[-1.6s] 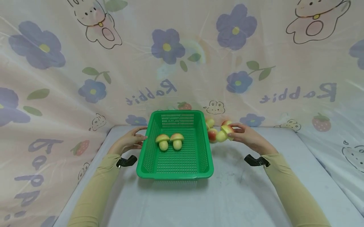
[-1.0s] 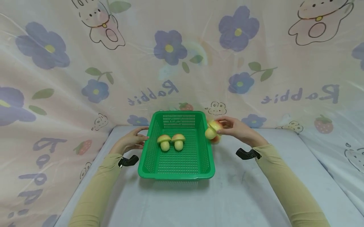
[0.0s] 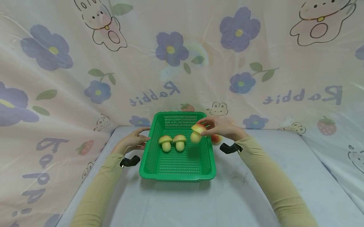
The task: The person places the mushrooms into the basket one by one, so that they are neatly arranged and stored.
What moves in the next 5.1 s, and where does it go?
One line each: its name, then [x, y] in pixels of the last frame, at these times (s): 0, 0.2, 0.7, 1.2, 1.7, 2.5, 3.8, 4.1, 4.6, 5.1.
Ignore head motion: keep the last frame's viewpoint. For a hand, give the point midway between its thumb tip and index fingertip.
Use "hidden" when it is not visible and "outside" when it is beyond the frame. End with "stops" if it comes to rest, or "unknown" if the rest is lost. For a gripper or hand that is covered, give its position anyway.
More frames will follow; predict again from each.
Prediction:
yellow toy mushroom with reddish cap: [197, 133] [194, 132] [191, 135] [191, 135] [192, 136] [192, 141] [192, 144] stops
right hand: [200, 130] [197, 130] [192, 132] [192, 132] [192, 132] [192, 137] [197, 137] [194, 138] [194, 133] [195, 132]

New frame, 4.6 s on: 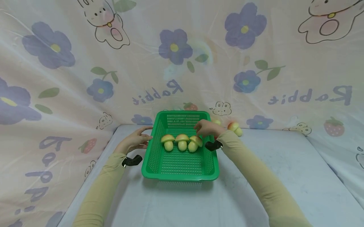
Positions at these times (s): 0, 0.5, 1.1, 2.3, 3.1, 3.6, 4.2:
right hand: [197, 133] [198, 131] [204, 128] [235, 124] [247, 126] [245, 130] [240, 128]

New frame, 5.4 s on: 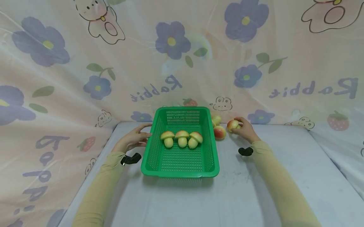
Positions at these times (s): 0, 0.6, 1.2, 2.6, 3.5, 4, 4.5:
yellow toy mushroom with reddish cap: [234, 127] [234, 129] [234, 132] [239, 136] [223, 125] [207, 126] [189, 130]
right hand: [235, 125] [235, 127] [235, 129] [242, 131] [227, 119] [210, 120] [191, 125]

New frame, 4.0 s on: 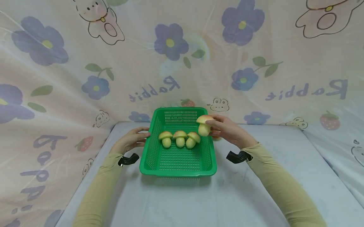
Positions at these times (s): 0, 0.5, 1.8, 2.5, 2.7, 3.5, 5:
yellow toy mushroom with reddish cap: [205, 125] [187, 129] [165, 142] [163, 150] [162, 154] [163, 157] [163, 159]
right hand: [207, 120] [189, 125] [165, 138] [162, 147] [161, 150] [162, 155] [165, 153]

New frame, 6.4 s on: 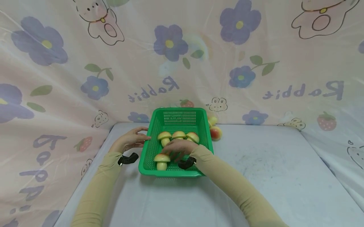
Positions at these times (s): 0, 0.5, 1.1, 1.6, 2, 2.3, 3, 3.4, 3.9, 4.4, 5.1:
yellow toy mushroom with reddish cap: [216, 133] [216, 133] [216, 133] [216, 133] [216, 133] [216, 133] [216, 133] [215, 133] [216, 134] [220, 138] [224, 143]
right hand: [163, 154] [169, 139] [181, 126] [203, 116] [218, 115] [223, 116] [220, 127] [217, 131] [216, 133] [220, 136] [222, 140]

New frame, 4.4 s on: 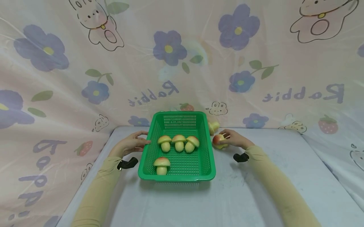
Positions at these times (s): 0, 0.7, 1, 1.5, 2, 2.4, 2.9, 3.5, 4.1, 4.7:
yellow toy mushroom with reddish cap: [220, 142] [224, 147] [224, 149] [225, 151] [227, 152] [230, 150] [233, 149] [230, 146] [226, 145] [213, 145]
right hand: [221, 139] [222, 144] [223, 145] [225, 145] [228, 145] [233, 144] [237, 142] [234, 139] [229, 137] [216, 136]

